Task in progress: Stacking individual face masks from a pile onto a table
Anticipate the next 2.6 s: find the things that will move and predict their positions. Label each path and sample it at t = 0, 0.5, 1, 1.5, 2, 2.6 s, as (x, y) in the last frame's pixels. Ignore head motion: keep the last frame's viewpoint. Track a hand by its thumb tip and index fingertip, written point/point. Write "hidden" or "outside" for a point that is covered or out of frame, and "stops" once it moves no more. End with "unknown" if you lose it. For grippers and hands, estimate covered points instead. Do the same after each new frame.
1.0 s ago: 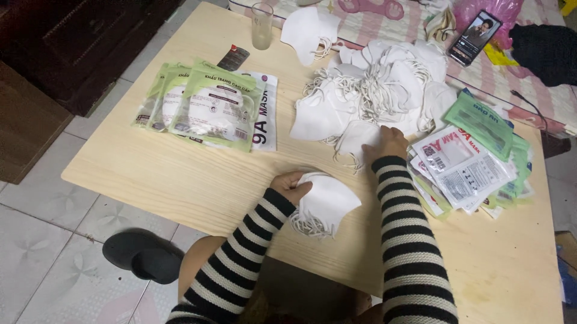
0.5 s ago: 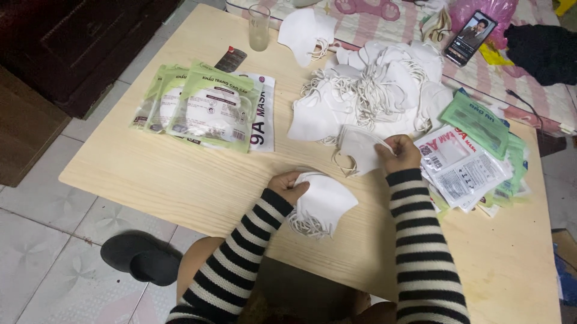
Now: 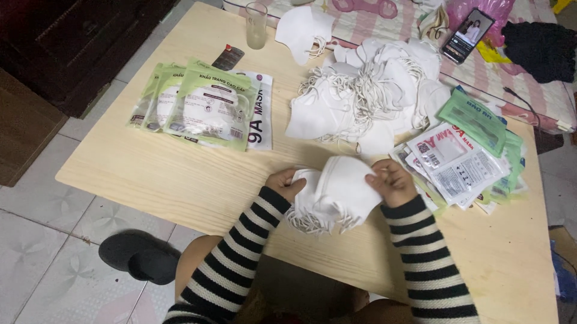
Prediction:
white folded face mask: (348, 187) (328, 197) (340, 190) (326, 197) (337, 189) (324, 200)
left hand: (306, 178)/(306, 173) (302, 171)/(305, 170) (304, 176)/(305, 173) (302, 169)/(305, 171) (303, 176)/(301, 155) (308, 179)/(309, 176)
right hand: (366, 175)/(372, 167) (346, 185)/(350, 180) (360, 178)/(366, 172) (342, 185)/(347, 179) (357, 177)/(362, 173) (336, 185)/(340, 181)

